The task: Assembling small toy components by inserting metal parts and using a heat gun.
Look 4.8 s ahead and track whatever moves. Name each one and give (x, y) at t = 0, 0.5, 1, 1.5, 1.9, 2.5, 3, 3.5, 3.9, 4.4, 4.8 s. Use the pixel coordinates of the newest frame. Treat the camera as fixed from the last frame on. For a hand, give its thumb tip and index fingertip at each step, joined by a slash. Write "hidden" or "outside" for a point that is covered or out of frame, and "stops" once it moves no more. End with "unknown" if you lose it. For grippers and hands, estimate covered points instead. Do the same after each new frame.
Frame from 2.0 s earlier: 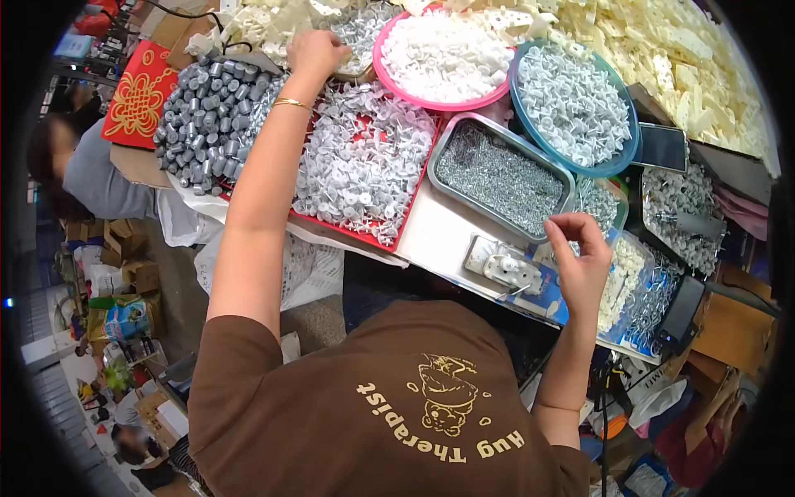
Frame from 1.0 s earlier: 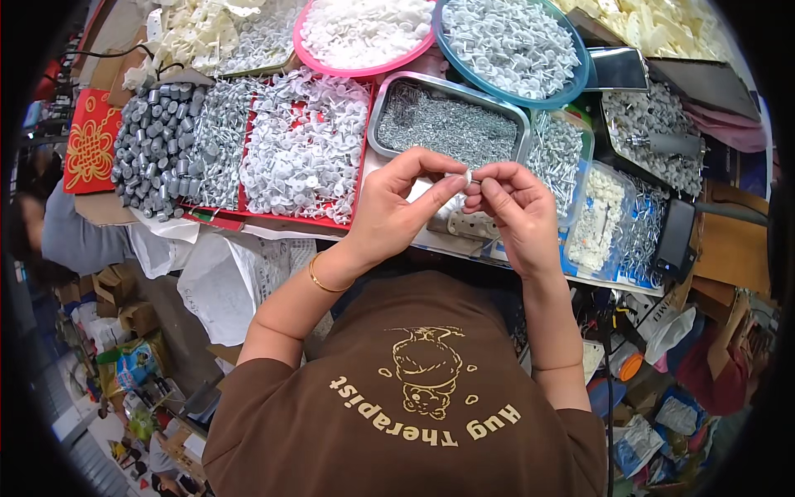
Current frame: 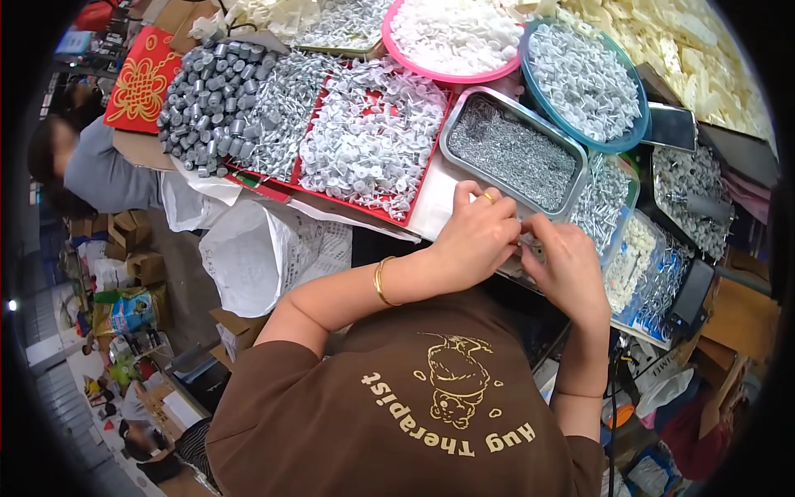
cream perforated gearbox cover: hidden hidden hidden hidden hidden hidden hidden hidden hidden (601, 74) (618, 104)
short metal pin: hidden hidden hidden (438, 140) (480, 205) hidden hidden hidden hidden hidden hidden
left hand: (511, 247)/(509, 241) (286, 96)/(281, 91) (293, 94)/(287, 97) (430, 147)/(443, 131) (470, 201)/(479, 191) (495, 248)/(512, 245) (505, 250)/(508, 227) (269, 101)/(259, 95) (248, 102)/(235, 95) (519, 226)/(530, 195) (545, 282)/(549, 246)
right hand: (527, 250)/(530, 235) (559, 221)/(565, 203) (661, 171)/(669, 171) (668, 168)/(676, 169) (684, 174)/(689, 176) (535, 267)/(542, 263) (603, 91)/(614, 74) (602, 79)/(611, 75) (601, 80)/(600, 49) (624, 65)/(627, 47) (640, 101)/(651, 89)

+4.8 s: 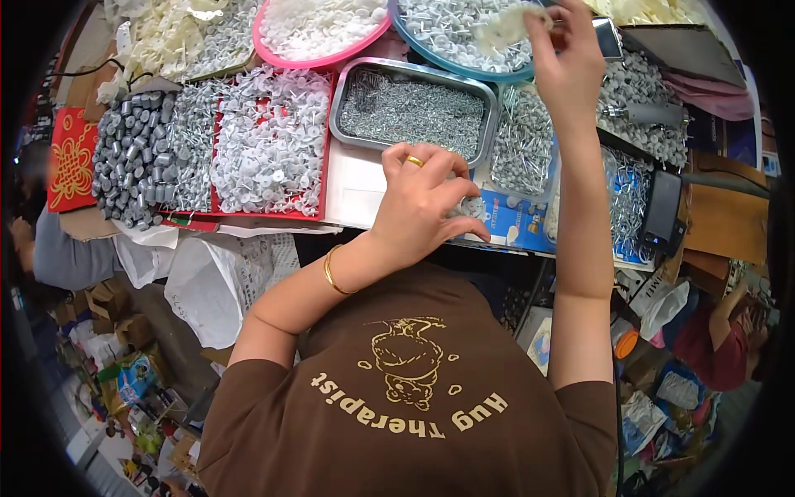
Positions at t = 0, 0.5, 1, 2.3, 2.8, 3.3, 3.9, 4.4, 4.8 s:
cream perforated gearbox cover: (509, 26) (577, 175) (489, 210) (453, 203) stops
left hand: (480, 237)/(471, 198) (462, 220)/(486, 185) (464, 219)/(479, 157) (437, 227)/(435, 183) (434, 226)/(438, 191) stops
right hand: (534, 16)/(544, 0) (546, 177)/(549, 166) (478, 205)/(483, 196) (455, 228)/(458, 187) (470, 225)/(473, 189) stops

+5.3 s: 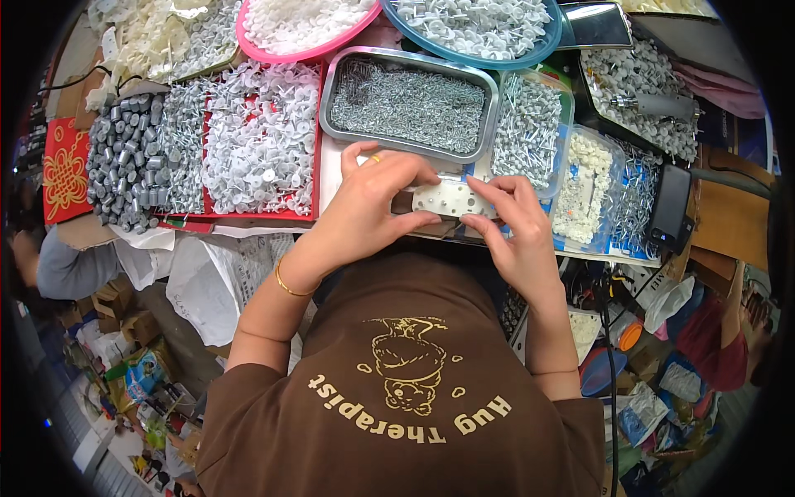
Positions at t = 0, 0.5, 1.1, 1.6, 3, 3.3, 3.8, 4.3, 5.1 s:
left hand: (431, 223)/(433, 182) (428, 224)/(439, 183) (441, 219)/(436, 178) (417, 211)/(437, 182) (409, 176)/(415, 148) (410, 124)/(404, 118) (412, 113)/(406, 114) (421, 194)/(417, 192) (415, 217)/(417, 213)
right hand: (470, 219)/(473, 179) (470, 219)/(473, 187) (487, 218)/(475, 178) (448, 249)/(462, 229) (600, 173)/(601, 168) (512, 218)/(518, 214) (504, 187)/(508, 179) (465, 120)/(470, 115) (471, 192)/(472, 182)

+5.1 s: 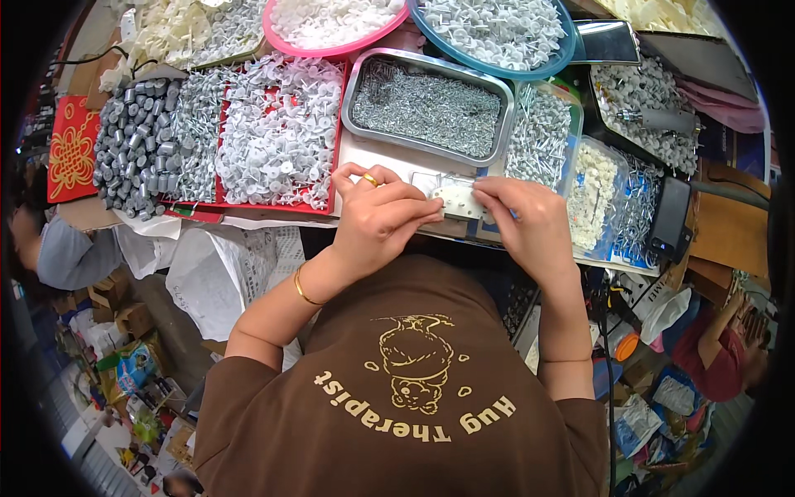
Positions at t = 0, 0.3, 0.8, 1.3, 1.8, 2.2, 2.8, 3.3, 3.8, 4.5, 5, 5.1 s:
grey electric screwdriver: (667, 121) (667, 121) (667, 121) (667, 121) (667, 121) (674, 124) (704, 154) (658, 254) (632, 248) (592, 198) (526, 159) (550, 228)
left hand: (431, 216)/(433, 212) (434, 120)/(429, 117) (435, 120)/(426, 120) (459, 223)/(476, 217) (439, 124)/(441, 116) (439, 127)/(427, 122) (448, 156)/(457, 150) (496, 230)/(486, 224) (489, 226)/(492, 194) (451, 221)/(439, 185) stops
right hand: (485, 194)/(487, 185) (482, 131)/(485, 125) (473, 130)/(481, 129) (504, 168)/(509, 158) (502, 202)/(505, 200) (650, 103)/(682, 114) (705, 134)/(684, 124) (632, 228)/(590, 189) (566, 231)/(545, 199) (502, 207)/(500, 180) (417, 193)/(445, 172) (452, 231)/(467, 191)

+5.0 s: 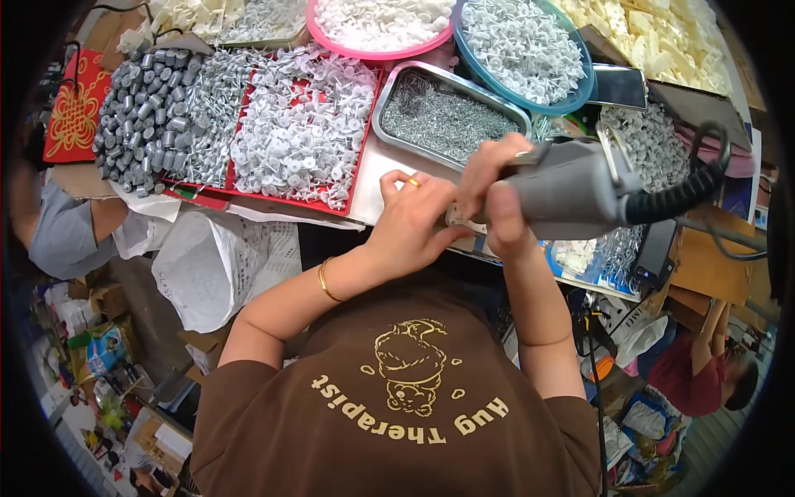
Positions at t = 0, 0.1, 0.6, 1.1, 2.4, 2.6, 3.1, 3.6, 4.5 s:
grey electric screwdriver: (565, 189) (591, 246) (602, 261) (692, 173) (667, 159) stops
cream perforated gearbox cover: (460, 216) (460, 216) (460, 216) (489, 232) hidden hidden hidden hidden hidden
cream gearbox base: hidden hidden hidden hidden hidden (204, 30) (436, 128) (496, 222) (506, 221)
long metal axle: hidden hidden hidden hidden hidden hidden (647, 213) (524, 218) (465, 251)
left hand: (459, 232)/(457, 202) (462, 233)/(460, 203) (468, 236)/(465, 202) (452, 232)/(476, 204) (217, 26)/(210, 29) (234, 36)/(226, 40) (374, 153)/(379, 134) (454, 232)/(462, 216) (466, 227)/(475, 206)
right hand: (465, 205)/(479, 189) (504, 242)/(503, 209) (554, 253)/(536, 226) (696, 148)/(683, 148) (632, 219)/(637, 215) (621, 208)/(627, 206) (643, 208)/(645, 195) (530, 221)/(522, 208) (471, 263)/(476, 251)

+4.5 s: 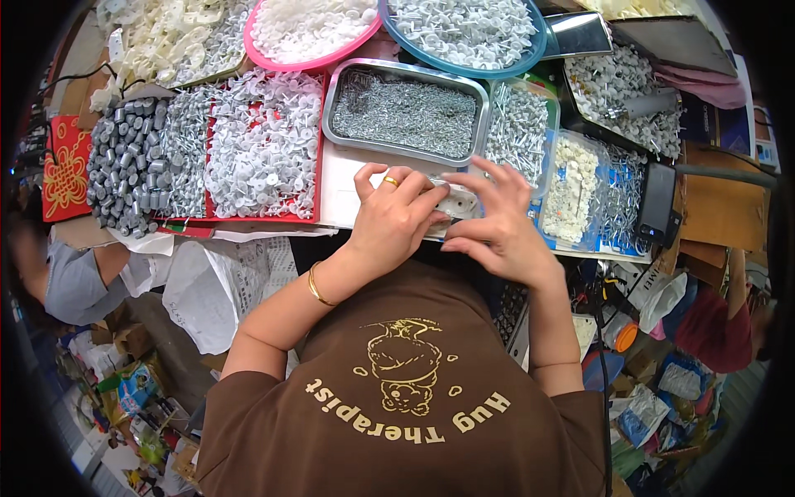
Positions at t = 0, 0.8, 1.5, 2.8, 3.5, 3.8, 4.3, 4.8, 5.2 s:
cream gearbox base: (457, 201) (423, 201) stops
small white plastic gear: hidden hidden hidden hidden (412, 156) (384, 147) (445, 197) hidden hidden
small pinion shaft: hidden hidden hidden (480, 123) (429, 149) (389, 147) hidden hidden hidden
left hand: (440, 214)/(445, 191) (269, 111)/(260, 114) (436, 200)/(442, 191) (311, 38)/(303, 33) (391, 153)/(402, 147) (366, 150)/(376, 144) (436, 200)/(430, 192) (446, 206)/(437, 194) (231, 43)/(226, 42)
right hand: (449, 251)/(453, 238) (527, 145)/(530, 138) (466, 206)/(466, 201) (485, 127)/(488, 116) (435, 141)/(441, 139) (397, 131)/(403, 124) (400, 113)/(398, 107) (423, 102)/(412, 94) (438, 104)/(436, 96)

